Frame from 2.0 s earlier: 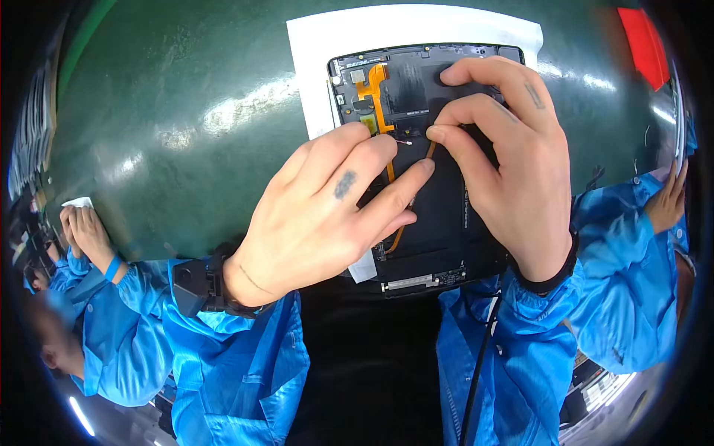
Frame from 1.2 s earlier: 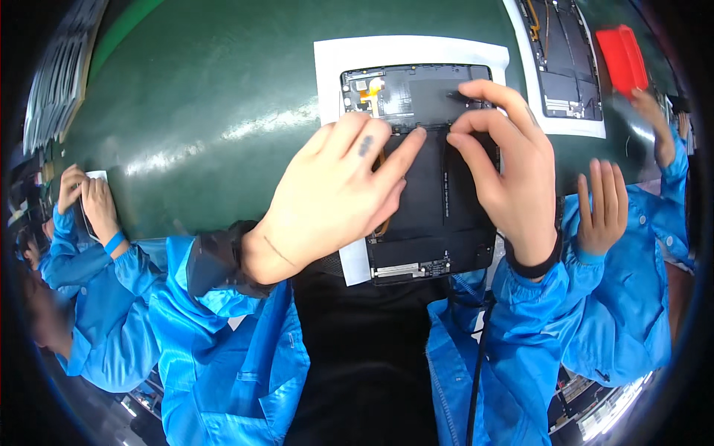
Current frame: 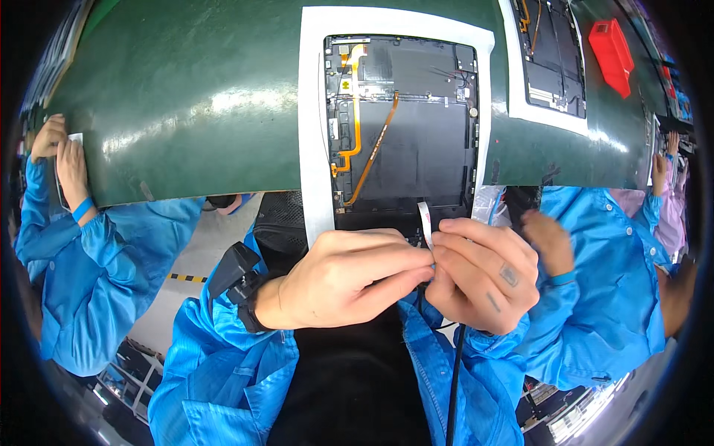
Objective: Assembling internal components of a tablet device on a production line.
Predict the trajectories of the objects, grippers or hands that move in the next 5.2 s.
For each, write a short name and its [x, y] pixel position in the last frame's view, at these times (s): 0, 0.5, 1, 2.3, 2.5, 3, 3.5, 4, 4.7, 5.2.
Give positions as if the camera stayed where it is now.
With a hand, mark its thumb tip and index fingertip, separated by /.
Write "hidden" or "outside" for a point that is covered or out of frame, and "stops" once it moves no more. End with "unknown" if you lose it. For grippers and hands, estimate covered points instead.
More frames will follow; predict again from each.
black wrist camera with strap: [236, 277] [229, 268] [220, 260] [174, 271] [168, 272] [167, 270] [167, 270] [171, 263] [196, 223] [201, 302]
left hand: [412, 275]/[421, 260] [410, 298]/[423, 287] [421, 326]/[432, 316] [371, 236]/[422, 216] [369, 238]/[419, 219] [366, 238]/[416, 218] [361, 251]/[421, 218] [363, 254]/[421, 218] [396, 177]/[427, 139] [311, 242]/[301, 204]
right hand: [436, 254]/[440, 245] [489, 213]/[490, 213] [532, 244]/[534, 237] [441, 103]/[446, 95] [441, 102]/[444, 96] [442, 102]/[445, 96] [443, 102]/[446, 96] [444, 103]/[448, 95] [450, 80]/[447, 53] [549, 135]/[549, 113]

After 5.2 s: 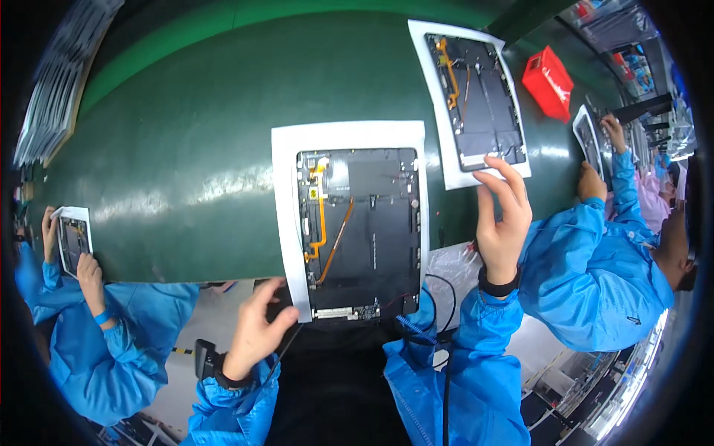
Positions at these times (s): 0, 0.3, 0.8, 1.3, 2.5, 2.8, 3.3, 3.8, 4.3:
open tablet chassis on white sheet: [359, 232] [349, 231] [205, 155] [185, 154] stops
open tablet chassis on white sheet: [476, 103] [473, 99] [465, 155] [408, 192] [395, 173] stops
black wrist camera with strap: [209, 362] [212, 335] [143, 328] [179, 347] [243, 297] [238, 294] [237, 289] [227, 298] [221, 286]
left hand: [296, 310]/[284, 279] [293, 282]/[295, 272] [156, 206]/[164, 208] [287, 259]/[282, 227] [396, 233]/[409, 231] [388, 246]/[397, 234] [386, 250]/[398, 234] [370, 253]/[380, 239] [392, 250]/[393, 238]
right hand: [482, 192]/[478, 174] [461, 187]/[465, 165] [446, 259]/[438, 245] [420, 249]/[416, 232] [411, 237]/[414, 226] [406, 236]/[401, 216] [401, 234]/[400, 219] [503, 220]/[502, 218] [404, 242]/[395, 216]

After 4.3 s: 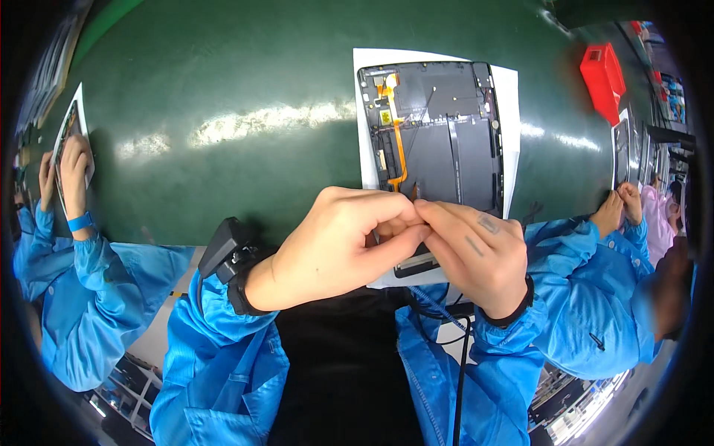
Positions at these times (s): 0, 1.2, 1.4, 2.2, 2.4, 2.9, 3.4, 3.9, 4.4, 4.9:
black wrist camera with strap: [228, 254] [207, 243] [209, 242] [213, 241] [215, 240] [228, 238] [247, 254] [231, 298] [265, 304] [245, 314]
left hand: [414, 241]/[418, 228] [386, 231]/[409, 197] [387, 231]/[413, 196] [392, 234]/[418, 199] [394, 235]/[423, 191] [404, 208]/[434, 165] [422, 185]/[456, 142] [384, 237]/[411, 211] [440, 312]/[456, 299] [416, 321]/[437, 305]
right hand: [430, 232]/[425, 206] [441, 132]/[451, 127] [442, 130]/[452, 126] [447, 128]/[457, 125] [450, 128]/[458, 124] [448, 130]/[456, 125] [491, 136]/[490, 113] [524, 195]/[542, 188] [455, 314]/[462, 316] [458, 311]/[459, 310]

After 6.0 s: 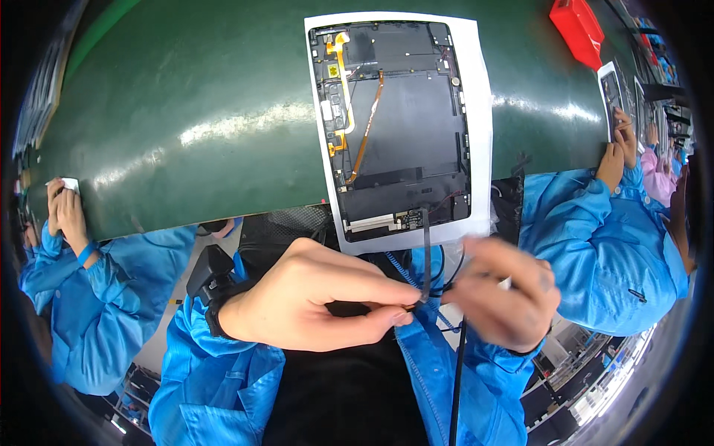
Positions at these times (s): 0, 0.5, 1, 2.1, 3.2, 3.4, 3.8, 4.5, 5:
open tablet chassis on white sheet: [390, 128] [390, 128] [390, 128] [390, 128] [390, 128] [390, 128] [390, 128] [363, 106] [159, 78]
black wrist camera with strap: [213, 277] [206, 260] [194, 243] [190, 239] [202, 218] [201, 198] [195, 256] [189, 241] [124, 279]
left hand: [391, 318]/[409, 300] [375, 228]/[394, 169] [381, 226]/[413, 187] [375, 232]/[419, 187] [395, 186]/[410, 136] [391, 143]/[402, 97] [367, 190]/[361, 175] [305, 144]/[305, 107] [155, 139]/[139, 118]
right hand: [463, 285]/[454, 273] [458, 106]/[454, 90] [413, 68]/[413, 58] [416, 66]/[415, 56] [416, 63]/[417, 53] [414, 63]/[410, 39] [477, 59]/[462, 32] [528, 162]/[519, 147] outside

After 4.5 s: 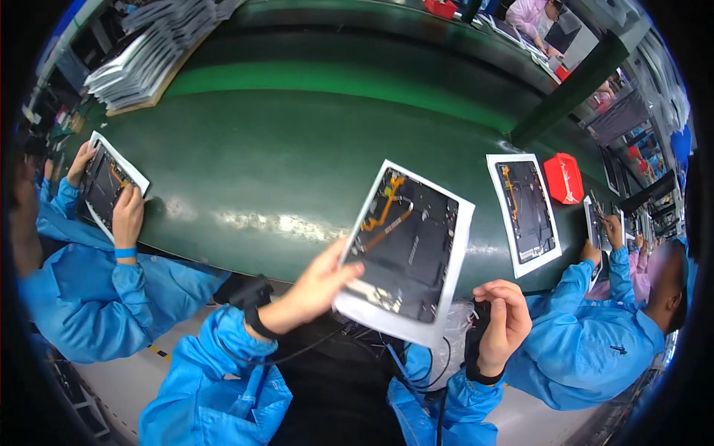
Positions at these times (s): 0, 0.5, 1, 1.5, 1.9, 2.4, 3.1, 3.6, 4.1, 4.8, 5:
open tablet chassis on white sheet: [402, 248] [258, 157] stops
black wrist camera with strap: hidden [437, 279] hidden hidden hidden [420, 193] [420, 193] [420, 193] [420, 193] [434, 283] [346, 369]
black wrist camera with strap: [245, 295] [193, 299] [302, 304] [322, 230] [322, 189] [306, 192] [334, 258] [400, 262] [228, 210] [221, 228] [261, 262]
left hand: [360, 263]/[363, 236] [262, 215]/[255, 192] [448, 298]/[439, 277] [444, 172]/[425, 197] [432, 114]/[420, 149] [403, 88]/[405, 94] [440, 247]/[459, 217] [319, 299]/[355, 248] [212, 219]/[224, 170] [218, 248]/[231, 211] [261, 291]/[268, 242]
right hand: [495, 296]/[491, 288] [493, 176]/[485, 163] [453, 160]/[446, 151] [440, 146]/[443, 136] [369, 246]/[377, 206] [335, 222]/[352, 216] [460, 203]/[466, 193] [430, 249]/[440, 210] [433, 253]/[456, 233] [471, 334]/[463, 325] [389, 388]/[380, 383]

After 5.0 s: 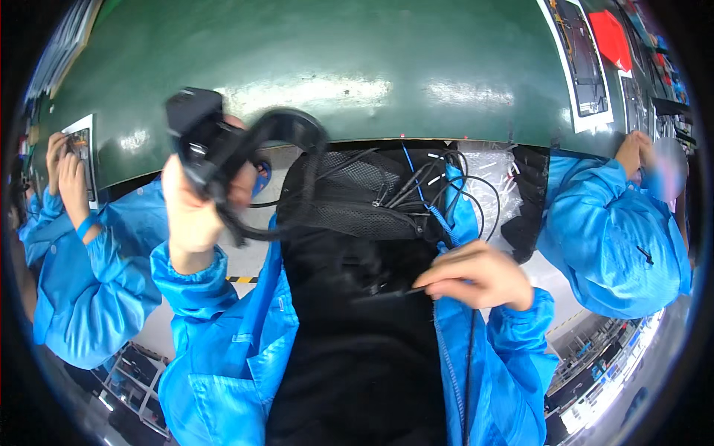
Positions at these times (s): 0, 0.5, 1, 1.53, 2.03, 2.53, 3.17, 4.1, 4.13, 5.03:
open tablet chassis on white sheet: [580, 58] [580, 58] [580, 58] [580, 58] [580, 58] [575, 49] [574, 51] [392, 102] [395, 102] [477, 51]
black wrist camera with strap: [374, 277] [342, 260] hidden hidden hidden hidden hidden hidden hidden hidden
black wrist camera with strap: [223, 156] [337, 207] [353, 265] [361, 259] [361, 250] hidden hidden hidden hidden hidden
left hand: [228, 199]/[231, 125] [320, 211]/[319, 197] [345, 253]/[327, 244] [338, 247]/[338, 241] [343, 261]/[347, 236] [351, 257]/[350, 237] [492, 190]/[500, 177] [358, 189]/[354, 195] [360, 194]/[354, 196] [431, 140]/[421, 147]
right hand: [432, 285]/[421, 278] [379, 279]/[374, 266] [379, 267]/[372, 261] [377, 283]/[371, 259] [452, 218]/[448, 201] [564, 111]/[578, 105] [565, 110]/[571, 110] [410, 81]/[412, 63] [408, 75]/[410, 58] [486, 36]/[493, 31]

